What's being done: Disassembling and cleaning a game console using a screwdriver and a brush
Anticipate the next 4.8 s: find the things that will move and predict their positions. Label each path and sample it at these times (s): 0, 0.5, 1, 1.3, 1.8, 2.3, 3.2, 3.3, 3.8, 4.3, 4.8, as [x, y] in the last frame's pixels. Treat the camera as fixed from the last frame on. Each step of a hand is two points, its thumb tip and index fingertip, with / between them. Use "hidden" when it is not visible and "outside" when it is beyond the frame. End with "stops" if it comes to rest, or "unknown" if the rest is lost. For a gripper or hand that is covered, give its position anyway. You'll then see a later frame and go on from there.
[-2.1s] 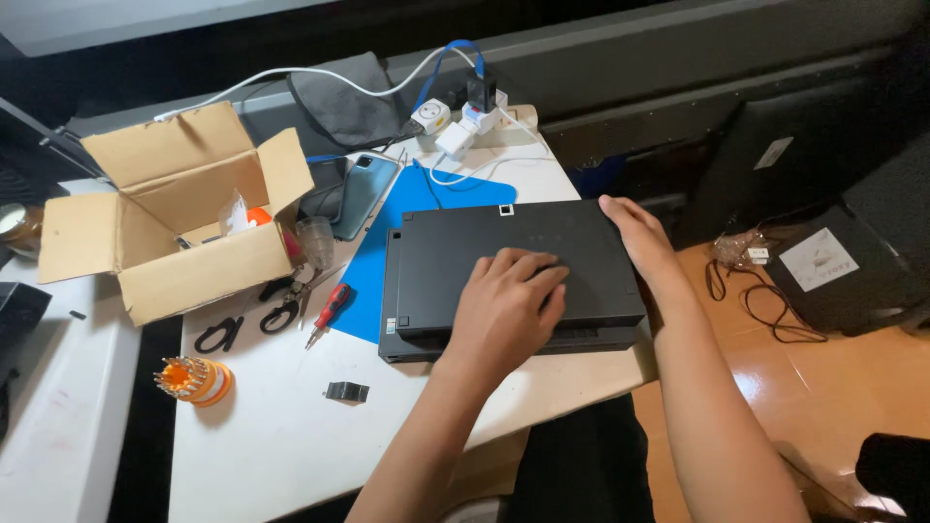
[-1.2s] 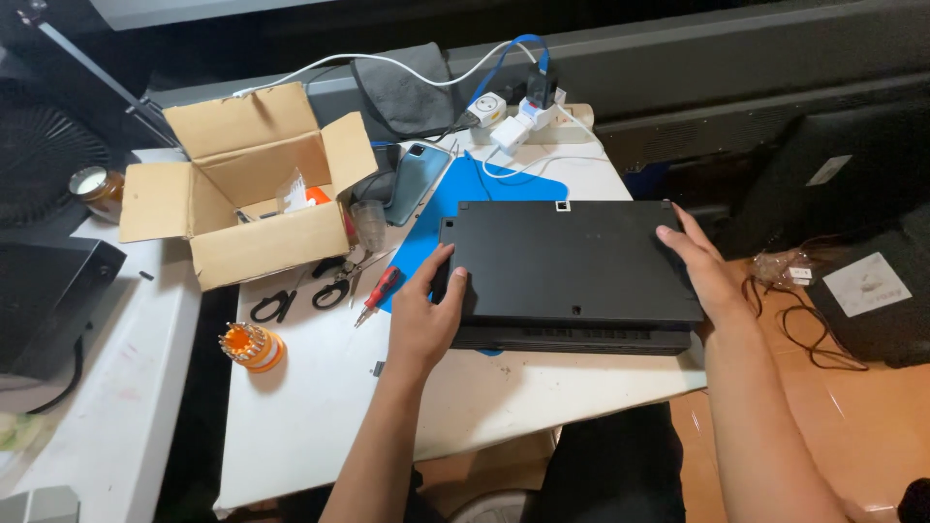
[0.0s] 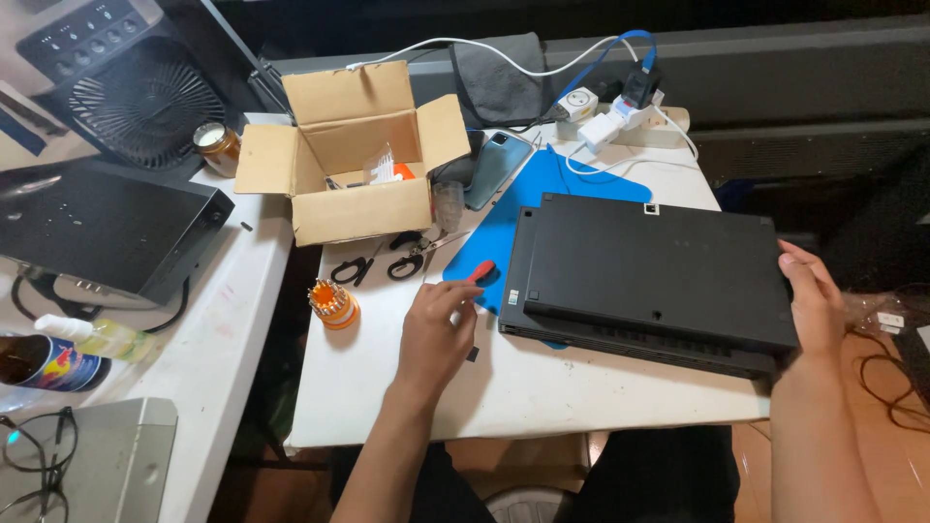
black PS2 console: [650, 283] [645, 283] [647, 281] [636, 276] [649, 265] [648, 267] [648, 277] [647, 274] [643, 280] [644, 265] [650, 264]
small blue-handled brush: hidden hidden hidden hidden hidden hidden [492, 317] [498, 313] [437, 305] [449, 275] [461, 275]
red-handled screwdriver: [471, 285] [483, 277] [503, 266] [522, 255] stops
left hand: [470, 303]/[482, 291] [504, 316]/[505, 284] [506, 270]/[512, 264] [524, 203]/[532, 200] [543, 176]/[579, 166] [541, 191]/[559, 176] [534, 329]/[501, 293] [534, 328]/[504, 286] [498, 285]/[467, 270] [497, 257]/[464, 248] [509, 257]/[484, 256]
right hand: [787, 258]/[781, 245] [780, 265]/[777, 226] [775, 269]/[776, 221] [760, 267]/[773, 235] [611, 276]/[616, 233] [661, 273]/[625, 245] [813, 288]/[788, 258] [814, 292]/[780, 259] [836, 299]/[803, 246] [771, 297]/[826, 239] [769, 302]/[820, 261]

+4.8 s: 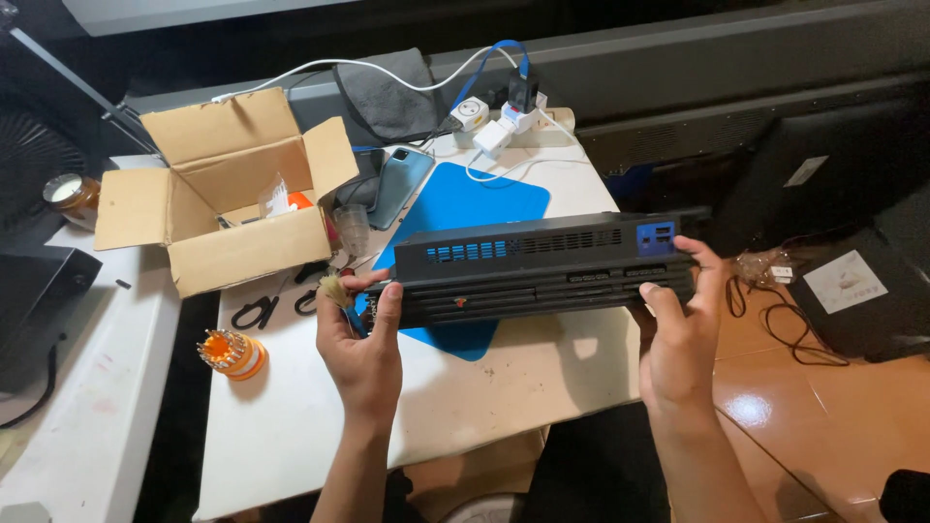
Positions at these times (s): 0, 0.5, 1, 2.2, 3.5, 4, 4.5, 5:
black PS2 console: [535, 270] [533, 272] [538, 274] [538, 270] [521, 227] [558, 302] [625, 227] [470, 246]
small blue-handled brush: [349, 311] [350, 311] [359, 316] [355, 302] [366, 249] [430, 375] [456, 350] [476, 343]
left hand: [397, 285]/[372, 286] [397, 287]/[376, 289] [392, 291]/[383, 287] [390, 278]/[383, 276] [427, 276]/[391, 220] [432, 386]/[429, 381] [520, 400]/[474, 274] [544, 321]/[517, 285]
right hand: [647, 288]/[683, 244] [638, 283]/[682, 246] [647, 291]/[689, 260] [611, 299]/[613, 293] [594, 290]/[598, 266] [579, 300]/[570, 296] [633, 255]/[647, 243] [484, 299]/[495, 217]

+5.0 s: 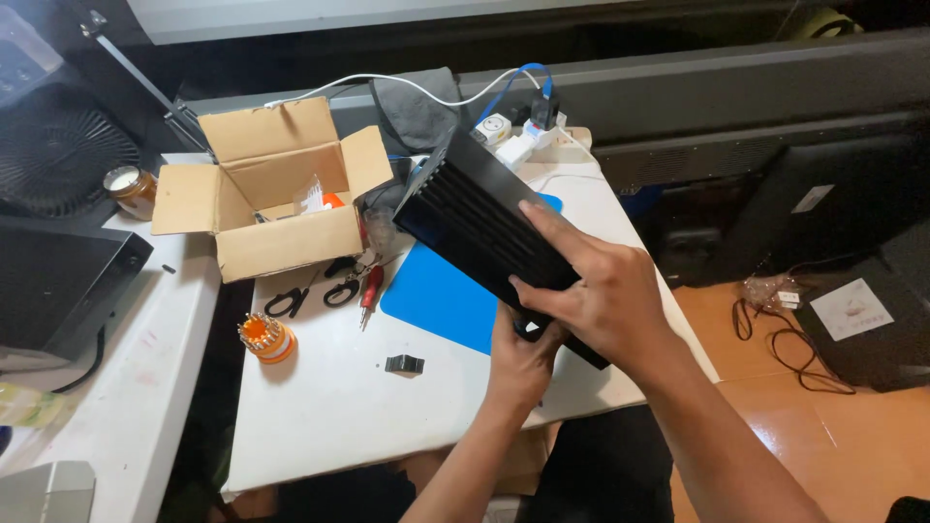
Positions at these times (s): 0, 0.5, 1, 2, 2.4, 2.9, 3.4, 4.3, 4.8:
black PS2 console: [497, 240] [532, 265] [541, 240] [545, 266] [544, 266] [545, 269] [550, 271] [549, 271] [542, 267]
small blue-handled brush: [499, 328] [512, 326] [353, 296] [399, 300] [403, 301] [404, 304] [402, 299] stops
left hand: [561, 315]/[535, 282] [538, 304]/[530, 292] [408, 273]/[368, 255] [462, 320]/[409, 244] [458, 325]/[407, 248] [451, 313]/[409, 252] [452, 313]/[408, 251] [459, 319]/[407, 246] [460, 310]/[406, 236]
right hand: [511, 285]/[525, 211] [504, 284]/[483, 240] [508, 252]/[493, 203] [475, 283]/[500, 269] [444, 278]/[438, 251] [458, 280]/[424, 267] [533, 294]/[538, 263] [516, 292]/[512, 281] [613, 266]/[697, 188]

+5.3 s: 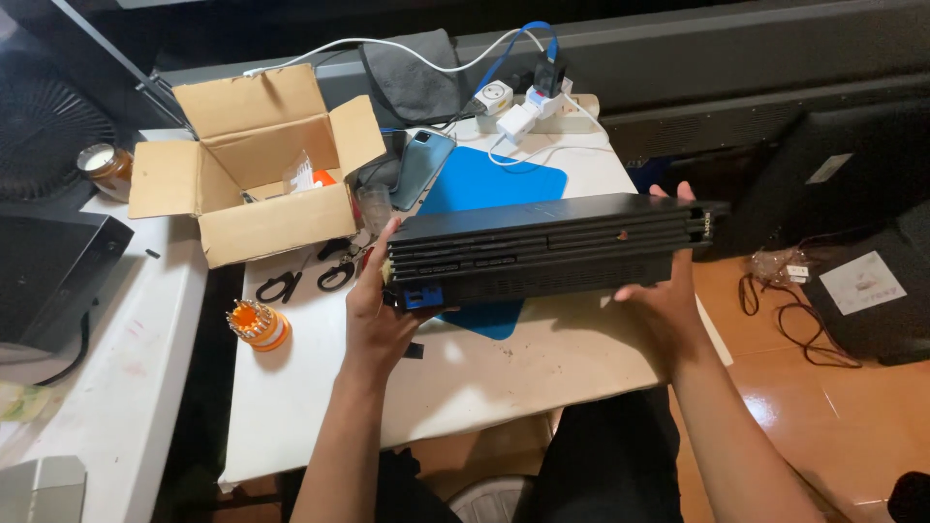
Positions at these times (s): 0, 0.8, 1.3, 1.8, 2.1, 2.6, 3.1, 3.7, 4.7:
black PS2 console: [549, 250] [536, 247] [523, 260] [513, 257] stops
small blue-handled brush: [387, 276] [361, 284] [375, 303] [384, 293] [392, 288] [397, 299] [352, 297] [340, 323] [403, 331]
left hand: [457, 303]/[389, 217] [363, 301]/[362, 240] [387, 312]/[370, 305] [396, 303]/[387, 280] [403, 300]/[403, 274] [387, 318]/[381, 281] [346, 327]/[354, 263] [339, 305]/[352, 308] [411, 314]/[417, 327]
right hand: [609, 303]/[687, 192] [588, 282]/[673, 238] [611, 309]/[652, 273] [585, 324]/[623, 281] [605, 328]/[617, 270] [617, 314]/[601, 267] [641, 289]/[620, 249] stops

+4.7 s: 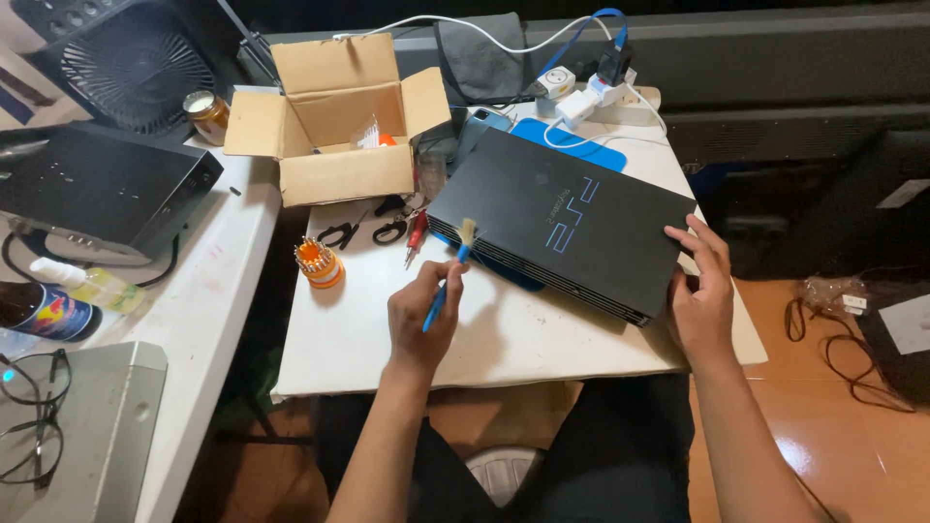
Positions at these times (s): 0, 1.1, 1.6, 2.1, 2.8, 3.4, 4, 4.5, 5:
black PS2 console: [559, 224] [555, 219] [562, 205] [561, 208] [569, 203] [562, 205] [560, 206] stops
small blue-handled brush: [448, 279] [507, 308] [499, 295] [476, 291] [475, 294] [495, 300] [520, 308] [575, 324] [565, 321]
left hand: [457, 264]/[460, 278] [517, 289]/[526, 309] [503, 275]/[515, 291] [475, 279]/[480, 277] [475, 280]/[482, 276] [499, 284]/[520, 285] [528, 296]/[545, 296] [584, 310]/[605, 314] [567, 303]/[587, 314]
right hand: [677, 273]/[665, 232] [609, 308]/[623, 269] [602, 288]/[614, 260] [523, 282]/[507, 251] [555, 276]/[551, 232] [573, 285]/[562, 246] [608, 287]/[591, 275] [733, 293]/[708, 256] [715, 281]/[672, 236]

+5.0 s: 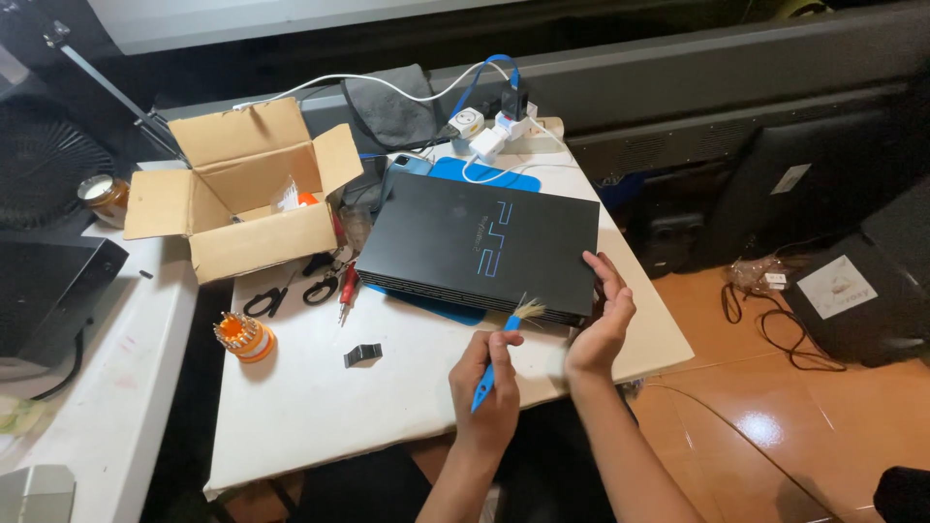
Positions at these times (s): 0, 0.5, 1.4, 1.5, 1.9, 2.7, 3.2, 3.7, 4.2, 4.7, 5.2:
small blue-handled brush: [498, 354] [443, 339] [352, 329] [338, 326] [482, 355] [547, 364] [546, 374] [441, 339] [361, 319] [546, 382] [561, 369]
left hand: [496, 336]/[520, 343] [443, 319]/[461, 322] [344, 315]/[370, 309] [328, 312]/[355, 308] [479, 330]/[507, 334] [556, 346]/[571, 347] [560, 362]/[565, 363] [443, 322]/[458, 320] [361, 296]/[381, 299] [549, 370]/[565, 362] [569, 357]/[574, 362]
right hand: [630, 292]/[587, 254] [597, 279]/[580, 259] [586, 284]/[582, 262] [586, 284]/[582, 262] [587, 281]/[582, 262] [619, 285]/[573, 258] [610, 283]/[570, 265] [604, 280]/[573, 266] [620, 281]/[596, 250] [629, 284]/[613, 258] [621, 286]/[600, 256]

